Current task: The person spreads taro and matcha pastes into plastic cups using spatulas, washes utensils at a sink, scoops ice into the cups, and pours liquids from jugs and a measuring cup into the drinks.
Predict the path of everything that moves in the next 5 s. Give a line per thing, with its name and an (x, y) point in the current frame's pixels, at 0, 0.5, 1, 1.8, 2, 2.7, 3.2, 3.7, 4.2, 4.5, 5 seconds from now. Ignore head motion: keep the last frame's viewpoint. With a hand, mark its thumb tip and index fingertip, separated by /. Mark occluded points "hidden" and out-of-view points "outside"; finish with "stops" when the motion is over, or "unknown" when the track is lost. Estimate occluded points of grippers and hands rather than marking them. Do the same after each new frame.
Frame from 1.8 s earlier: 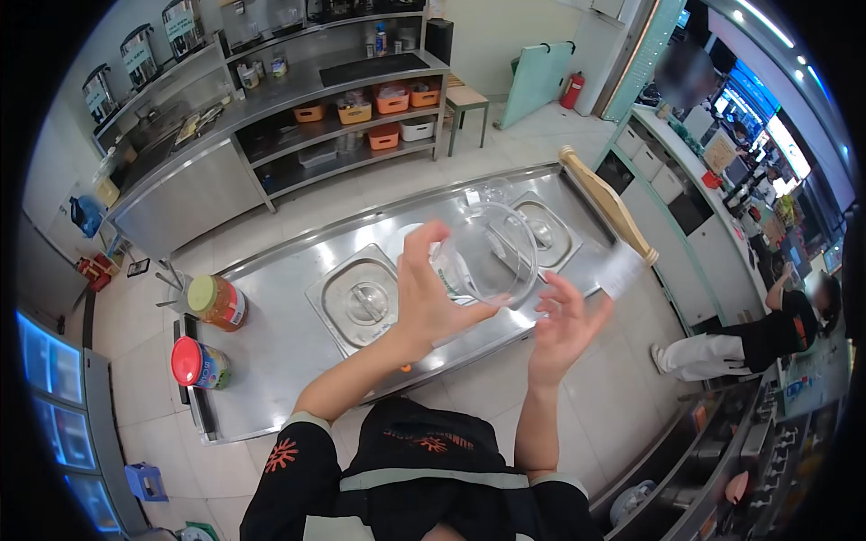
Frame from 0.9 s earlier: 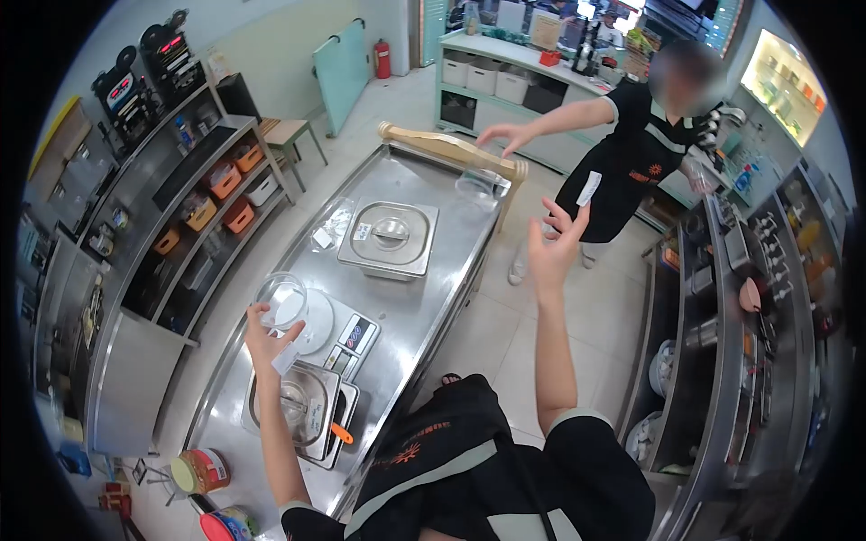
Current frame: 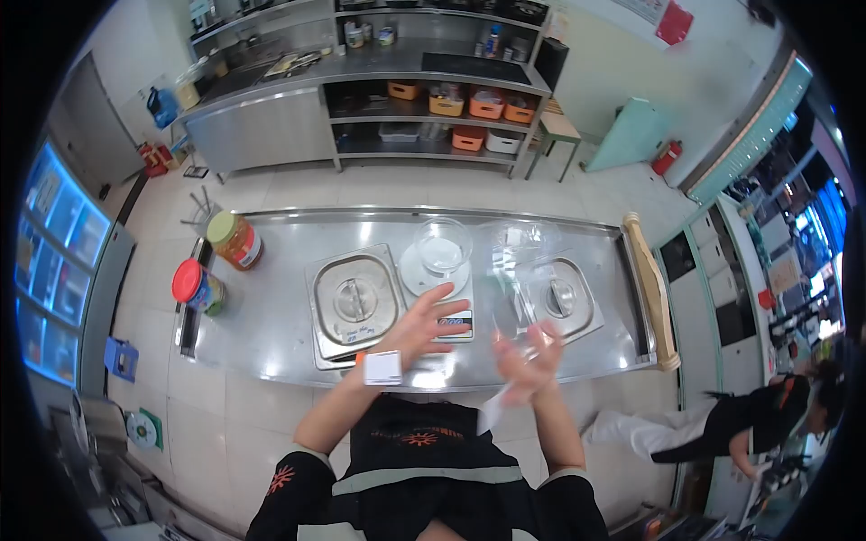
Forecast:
clear plastic cup: (441, 249) (441, 249) (441, 249) (441, 249) (436, 247) (354, 227) stops
clear plastic cup with green logo: (521, 291) (372, 325) (308, 308) (202, 317) (188, 326) (184, 350) (201, 346) (427, 243) (435, 243) stops
steel pan of taro paste: (356, 314) (356, 314) (356, 314) (306, 290) (269, 272) stops
steel pan lid with label: (356, 300) (356, 300) (356, 300) (290, 270) (246, 254) (250, 253) (368, 251) (564, 299) (559, 300) stops
white order sticker: (492, 408) (426, 332) (334, 323) (215, 337) (195, 342) (189, 359) (206, 360) hidden hidden hidden hidden
left hand: (441, 323)/(452, 287) (337, 361)/(380, 292) (277, 340)/(319, 287) (183, 336)/(214, 291) (173, 351)/(192, 295) (172, 380)/(186, 317) (189, 380)/(204, 313) (430, 272)/(398, 222) (373, 362)/(394, 356) (260, 483)/(275, 481) (254, 311)/(254, 291)
right hand: (496, 354)/(511, 351) (417, 353)/(427, 333) (319, 340)/(338, 292) (327, 295)/(349, 284) (361, 247)/(381, 223) (271, 249)/(284, 248) (325, 268)/(324, 274) (581, 308)/(575, 300) (561, 339)/(551, 321) (532, 340)/(511, 331) (457, 311)/(479, 301)

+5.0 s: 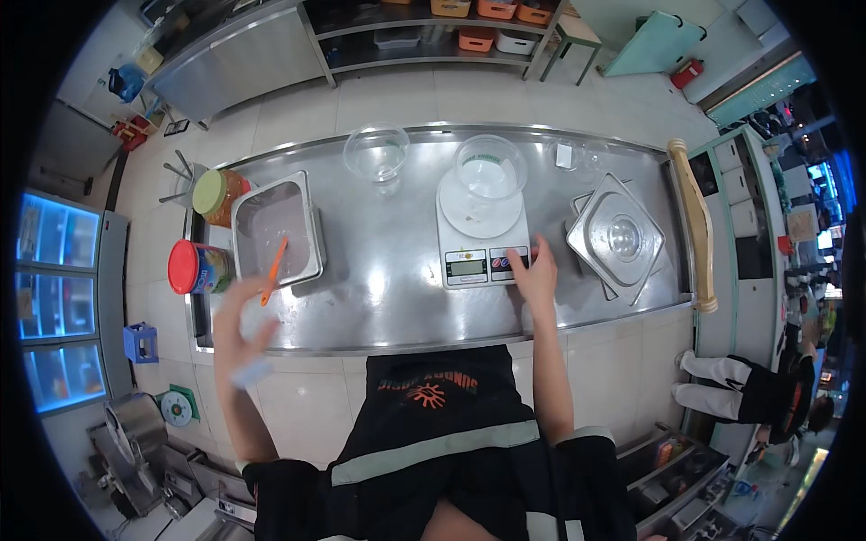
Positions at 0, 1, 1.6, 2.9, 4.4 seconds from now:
steel pan of taro paste: (277, 233) (287, 256) (342, 304) (341, 304) (318, 297)
orange spatula: (276, 264) (276, 264) (350, 323) (365, 310) (373, 349)
white digital kitchen scale: (483, 226) (462, 272) stops
left hand: (275, 314)/(268, 287) (258, 287)/(266, 280) (320, 340)/(322, 345) (306, 338)/(320, 341) (286, 339)/(293, 353)
right hand: (513, 251)/(535, 237) (488, 308)/(510, 262) (362, 362)/(344, 349) (393, 307)/(403, 312) (428, 361)/(424, 374)

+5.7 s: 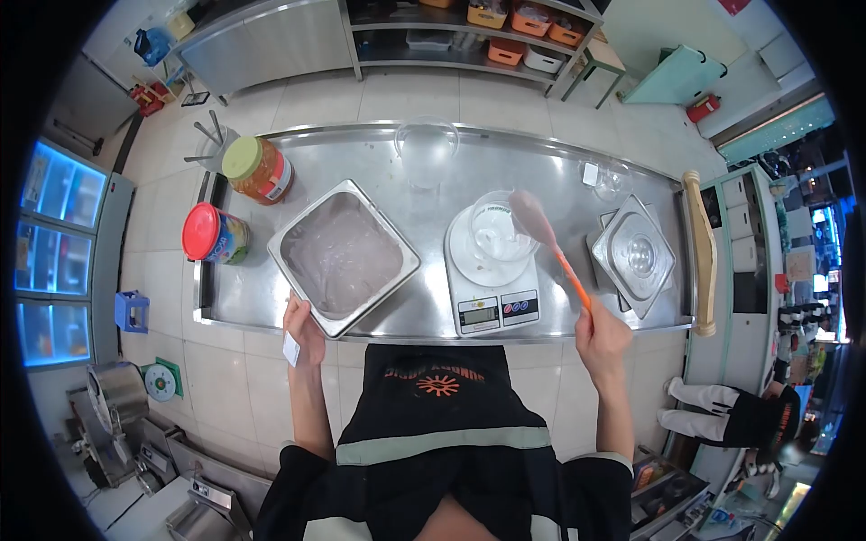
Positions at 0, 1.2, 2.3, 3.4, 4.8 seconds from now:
orange spatula: (558, 253) (578, 289) (641, 209) (338, 276) (359, 272)
left hand: (305, 301)/(310, 277) (515, 255)/(488, 193) (515, 278)/(472, 188) (256, 312)/(269, 292) (231, 322)/(238, 295)
right hand: (579, 306)/(583, 295) (647, 326)/(640, 303) (693, 242)/(691, 242) (371, 285)/(387, 276) (413, 281)/(406, 307)

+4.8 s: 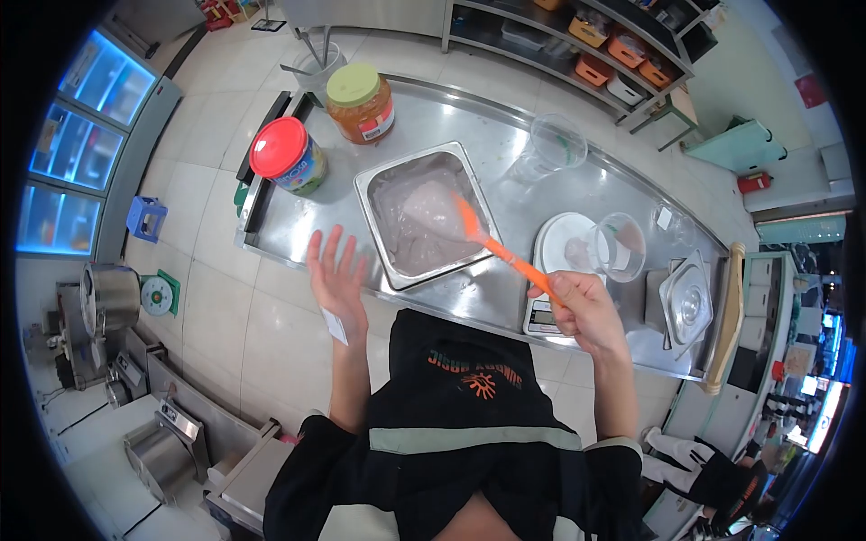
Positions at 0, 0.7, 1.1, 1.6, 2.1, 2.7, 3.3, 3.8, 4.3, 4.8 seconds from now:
clear plastic cup with green logo: (608, 249) (608, 249) (613, 247) (619, 246) (619, 246) (631, 260) (657, 248) (651, 263) (645, 265) (634, 252)
orange spatula: (497, 248) (655, 278) (678, 304) (709, 298) (698, 298) (684, 299) (670, 300) (641, 301) (658, 327) (652, 315)
white order sticker: hidden hidden hidden hidden hidden (612, 236) (642, 245) (670, 253) (663, 256) (654, 243)
left hand: (311, 260)/(319, 230) (614, 282)/(594, 202) (607, 279)/(597, 197) (582, 262)/(575, 224) (567, 241)/(564, 252) (626, 246)/(617, 228) (623, 246)/(642, 219) (599, 196)/(636, 199) (590, 196)/(629, 194) (586, 191)/(617, 185)
right hand: (555, 275)/(532, 296) (675, 325)/(685, 310) (719, 341)/(717, 323) (731, 344)/(746, 329) (722, 346)/(737, 331) (715, 339)/(721, 326) (683, 352)/(688, 342) (659, 347)/(659, 334) (663, 344)/(654, 345) (667, 352)/(653, 349)

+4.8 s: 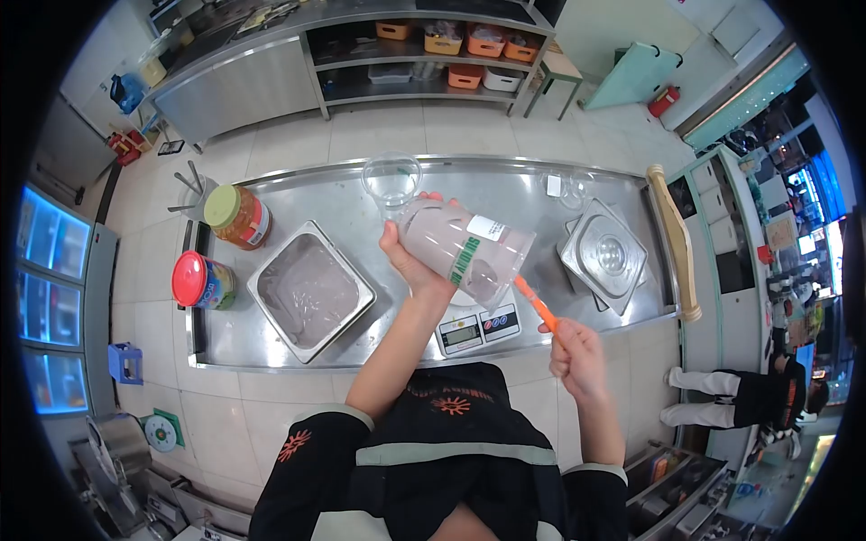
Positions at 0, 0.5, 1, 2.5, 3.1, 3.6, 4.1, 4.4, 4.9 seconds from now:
clear plastic cup with green logo: (463, 249) (460, 246) (472, 247) (501, 254) (508, 256) (486, 228) (478, 217) (513, 203) (515, 208)
orange spatula: (529, 295) (523, 303) (537, 269) (561, 279) (582, 268) (549, 304) (548, 288) (615, 285) (597, 283)
left hand: (383, 222)/(424, 196) (388, 220)/(428, 204) (407, 226)/(448, 217) (459, 216)/(486, 216) (467, 208)/(497, 216) (449, 210)/(468, 200) (446, 199)/(461, 194) (476, 186)/(506, 181) (486, 218)/(520, 217)
right hand: (563, 323)/(548, 327) (556, 343)/(549, 336) (589, 325)/(593, 311) (612, 321)/(608, 315) (648, 315)/(652, 299) (583, 336)/(563, 345) (579, 346)/(584, 333) (634, 352)/(628, 343) (625, 341)/(612, 331)

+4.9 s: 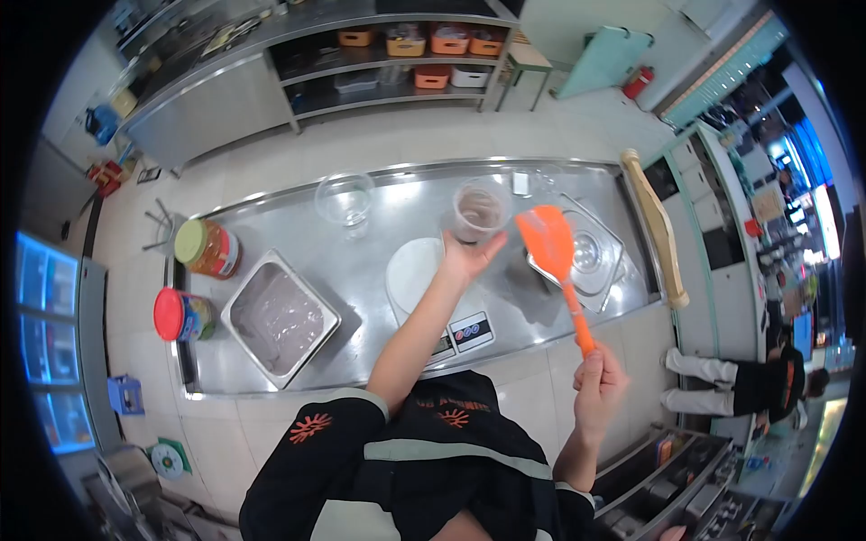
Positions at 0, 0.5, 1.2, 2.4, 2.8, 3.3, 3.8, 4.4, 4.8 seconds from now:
clear plastic cup: (346, 202) (346, 202) (345, 194) (426, 256) (426, 256) (426, 256) (426, 256) hidden hidden
steel pan lid with label: (583, 250) (583, 250) (585, 256) (261, 319) stops
orange spatula: (566, 285) (313, 321) stops
steel pan of matcha paste: (571, 258) (571, 258) (571, 258) (571, 258) (571, 258) (578, 253) (593, 247) (412, 266) (408, 312)
steel pan lid: hidden hidden hidden (577, 264) (578, 248) (644, 262) (629, 265) (617, 287) (617, 287)
red-handled spatula: hidden hidden hidden hidden hidden (608, 236) (608, 236) (608, 236) (431, 277)
left hand: (449, 226)/(485, 221) (429, 368)/(437, 356) (382, 203)/(316, 205) (439, 383)/(438, 352) (485, 384)/(492, 360) (562, 276)/(554, 278) (547, 244)/(558, 246) (344, 362)/(345, 316) (339, 380)/(355, 341)
right hand: (593, 350)/(579, 339) (374, 306)/(361, 274) (616, 302)/(610, 301) (321, 361)/(300, 342) (581, 250)/(588, 235) (665, 257)/(655, 245) (644, 269)/(645, 266) (548, 269)/(542, 265) (452, 252)/(426, 242)

